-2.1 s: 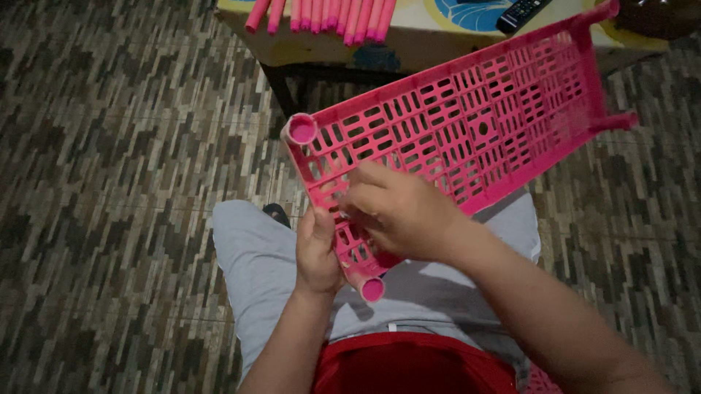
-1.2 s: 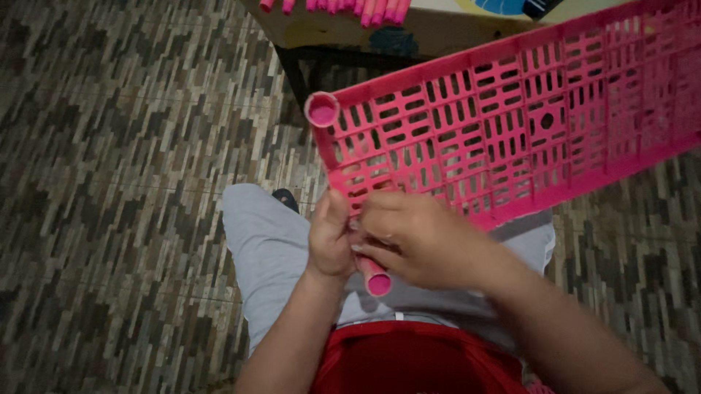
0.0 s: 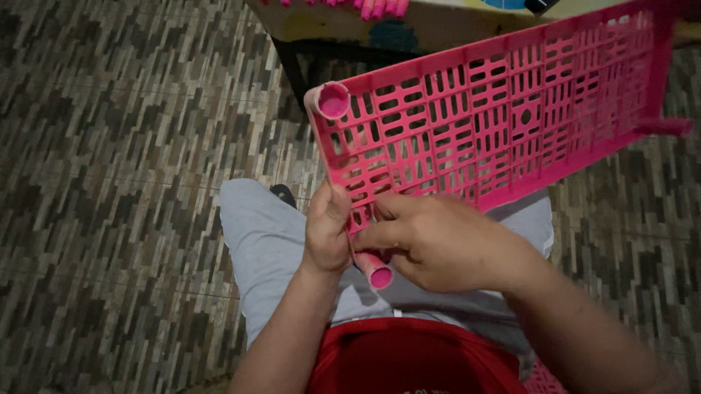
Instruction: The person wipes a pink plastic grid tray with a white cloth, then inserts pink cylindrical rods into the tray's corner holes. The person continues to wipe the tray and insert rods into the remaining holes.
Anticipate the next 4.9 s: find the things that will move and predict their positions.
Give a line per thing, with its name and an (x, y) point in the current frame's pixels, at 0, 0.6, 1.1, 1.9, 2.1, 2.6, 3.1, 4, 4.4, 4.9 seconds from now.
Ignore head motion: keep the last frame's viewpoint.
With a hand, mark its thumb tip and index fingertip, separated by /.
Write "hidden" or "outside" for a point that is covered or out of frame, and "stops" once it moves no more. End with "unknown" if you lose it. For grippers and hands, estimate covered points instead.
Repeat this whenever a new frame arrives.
pink plastic grid tray: (526, 116) (522, 110) (531, 117) (508, 100) (507, 96) (498, 84) (482, 76) (472, 56) (485, 67) (481, 67)
crumpled white cloth: (386, 227) (411, 233) (441, 191) (482, 134) (453, 152) (508, 148) (402, 201) (561, 135) (505, 113) (530, 176)
left hand: (331, 189)/(369, 158) (339, 187)/(373, 155) (344, 188)/(374, 151) (310, 181)/(336, 146) (304, 181)/(334, 145) (299, 192)/(316, 149) (301, 199)/(304, 150) (282, 203)/(284, 148) (287, 208)/(292, 152) (291, 208)/(294, 155)
right hand: (395, 256)/(360, 250) (409, 240)/(382, 228) (399, 228)/(377, 215) (484, 141)/(492, 123) (443, 160)/(451, 151) (514, 146)/(515, 137) (419, 210)/(420, 201) (564, 132)/(564, 127) (500, 110)/(503, 97) (511, 176)/(501, 168)

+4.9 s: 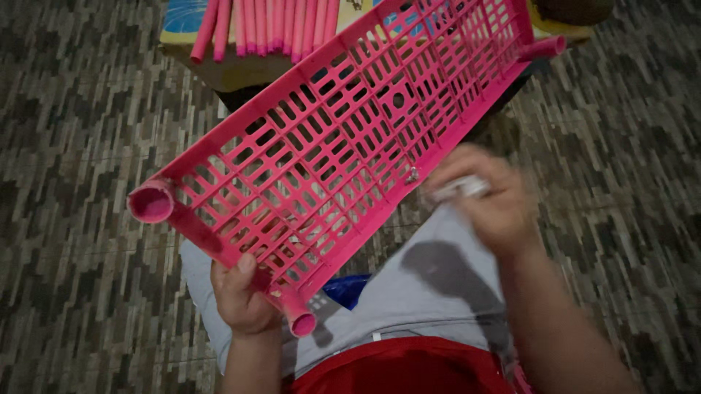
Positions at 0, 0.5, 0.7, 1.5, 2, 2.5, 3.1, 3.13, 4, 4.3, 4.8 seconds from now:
pink plastic grid tray: (399, 100) (394, 100) (364, 99) (462, 133) (531, 173) (533, 191) (411, 120) (409, 120) (408, 140) (422, 154) (396, 158)
crumpled white cloth: (460, 189) (423, 173) (441, 178) hidden hidden hidden (471, 218) (467, 217) (350, 248) (310, 219) (295, 218)
left hand: (244, 260)/(243, 206) (253, 263)/(248, 218) (233, 265)/(219, 222) (343, 307)/(333, 260) (295, 254)/(341, 241) (351, 275)/(374, 231) (281, 238)/(288, 197) (280, 237)/(290, 197) (309, 247)/(326, 207) (356, 253)/(356, 219) (357, 261)/(362, 233)
right hand: (446, 192)/(434, 187) (405, 169)/(408, 163) (414, 182)/(416, 179) (413, 184)/(406, 187) (499, 151)/(452, 146) (490, 163)/(456, 150) (466, 224)/(468, 204) (464, 223)/(461, 202) (362, 249)/(350, 238) (330, 224)/(314, 208) (317, 245)/(302, 215)

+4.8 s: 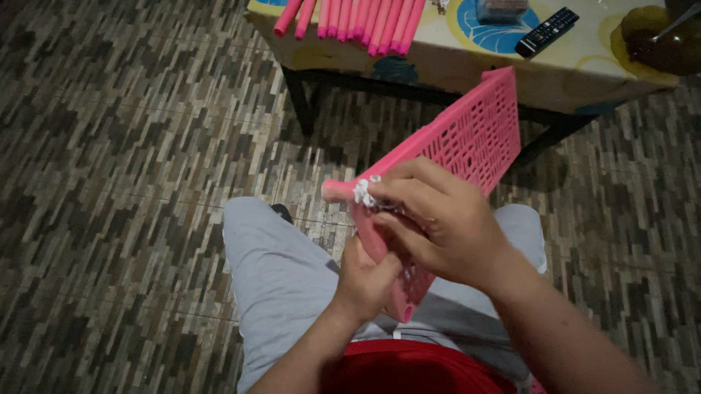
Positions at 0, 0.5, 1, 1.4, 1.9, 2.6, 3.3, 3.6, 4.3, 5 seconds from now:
pink plastic grid tray: (466, 159) (460, 162) (457, 147) (469, 153) (466, 175) (495, 190) (488, 148) (486, 137) (466, 117) (478, 118)
crumpled white cloth: (367, 193) (383, 198) (407, 206) (395, 163) (484, 114) (478, 109) (385, 234) (349, 287) (462, 181) (539, 170)
left hand: (402, 252)/(412, 225) (402, 260)/(407, 247) (394, 252)/(402, 243) (401, 261)/(410, 247) (386, 287)/(383, 260) (336, 246)/(348, 213) (306, 184)/(349, 161) (298, 178)/(340, 150) (290, 205)/(314, 174) (319, 233)/(334, 197)
right hand: (381, 224)/(377, 191) (396, 218)/(386, 195) (414, 208)/(406, 206) (406, 169)/(417, 164) (485, 114)/(486, 113) (497, 113)/(497, 117) (396, 239)/(404, 235) (358, 299)/(347, 278) (473, 186)/(478, 184) (549, 173)/(529, 159)

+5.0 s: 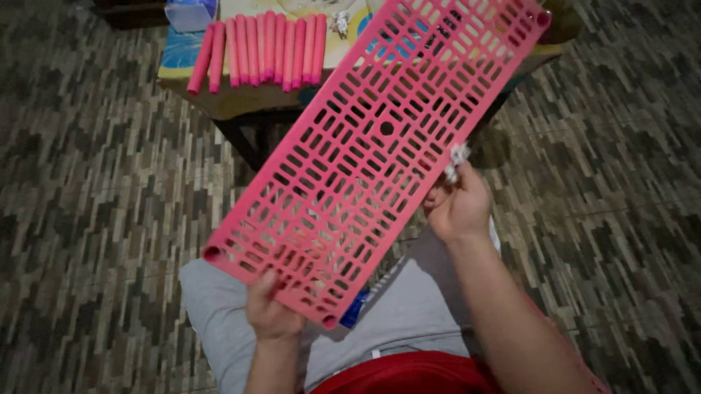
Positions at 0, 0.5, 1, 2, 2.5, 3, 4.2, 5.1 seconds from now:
pink plastic grid tray: (387, 128) (403, 124) (353, 194) (315, 198) (318, 197) (314, 201) (350, 211) (324, 219)
crumpled white cloth: (457, 160) (474, 142) (428, 166) (332, 167) (327, 162) (295, 179) (338, 89) (253, 154)
left hand: (269, 274)/(278, 234) (273, 257)/(273, 253) (274, 212)/(270, 167) (280, 230)/(266, 196) (282, 235)/(265, 199) (289, 239)/(269, 199) (311, 252)/(294, 210) (306, 247)/(286, 211)
right hand: (466, 160)/(445, 152) (466, 146)/(471, 129) (428, 169)/(417, 149) (342, 171)/(337, 151) (337, 166)/(337, 159) (306, 178)/(313, 176) (346, 85)/(352, 91) (271, 154)/(274, 155)

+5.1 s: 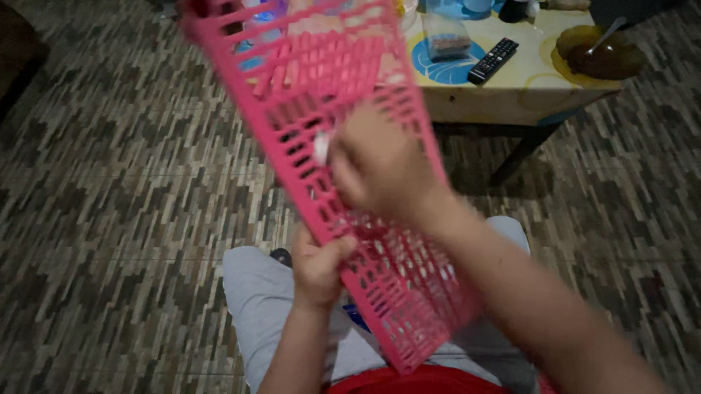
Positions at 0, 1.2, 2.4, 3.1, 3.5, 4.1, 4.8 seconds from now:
pink plastic grid tray: (370, 217) (316, 163) (370, 199) (393, 193) (403, 196) (393, 213) (363, 210)
crumpled white cloth: (323, 146) hidden hidden hidden (472, 173) (452, 178) (440, 107)
left hand: (349, 241)/(335, 205) (333, 213)/(320, 196) (242, 196)/(249, 202) (247, 228)/(241, 198) (296, 258)/(285, 240) (340, 247)/(333, 239) (331, 223)/(325, 212)
right hand: (338, 147)/(342, 149) (451, 196)/(429, 181) (531, 194)/(511, 178) (571, 151)/(560, 155) (492, 185)/(488, 177) (460, 186)/(447, 203) (454, 152)/(457, 140)

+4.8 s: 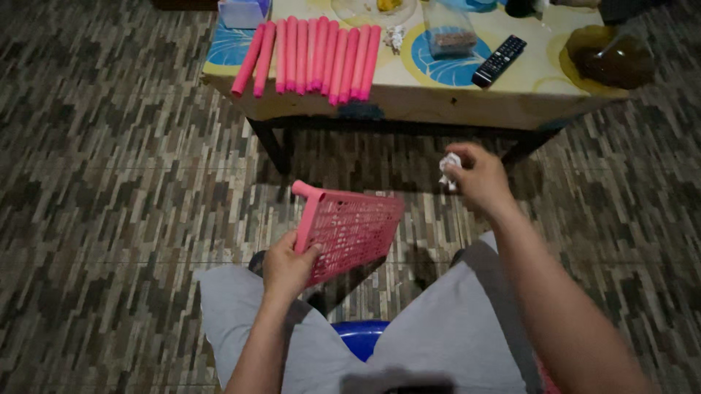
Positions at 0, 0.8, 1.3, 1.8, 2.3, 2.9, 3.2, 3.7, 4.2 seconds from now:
pink plastic grid tray: (353, 231) (343, 230) (341, 243) (340, 205) (378, 166) (366, 172) (354, 164) (317, 166) (317, 170)
crumpled white cloth: (450, 170) (419, 75) (388, 68) stops
left hand: (318, 246)/(311, 233) (315, 245)/(309, 235) (312, 249)/(305, 238) (217, 223)/(226, 211) (170, 195)/(179, 185) (263, 325)/(267, 307) (238, 279)/(233, 267) (376, 237)/(380, 237) (302, 250)/(307, 250)
right hand: (448, 167)/(450, 153) (422, 61)/(438, 39) (413, 176)/(411, 146) (453, 191)/(452, 196) (515, 178)/(501, 176) (512, 188)/(494, 178) (505, 182)/(486, 179) (470, 188)/(452, 186) (481, 187)/(461, 184)

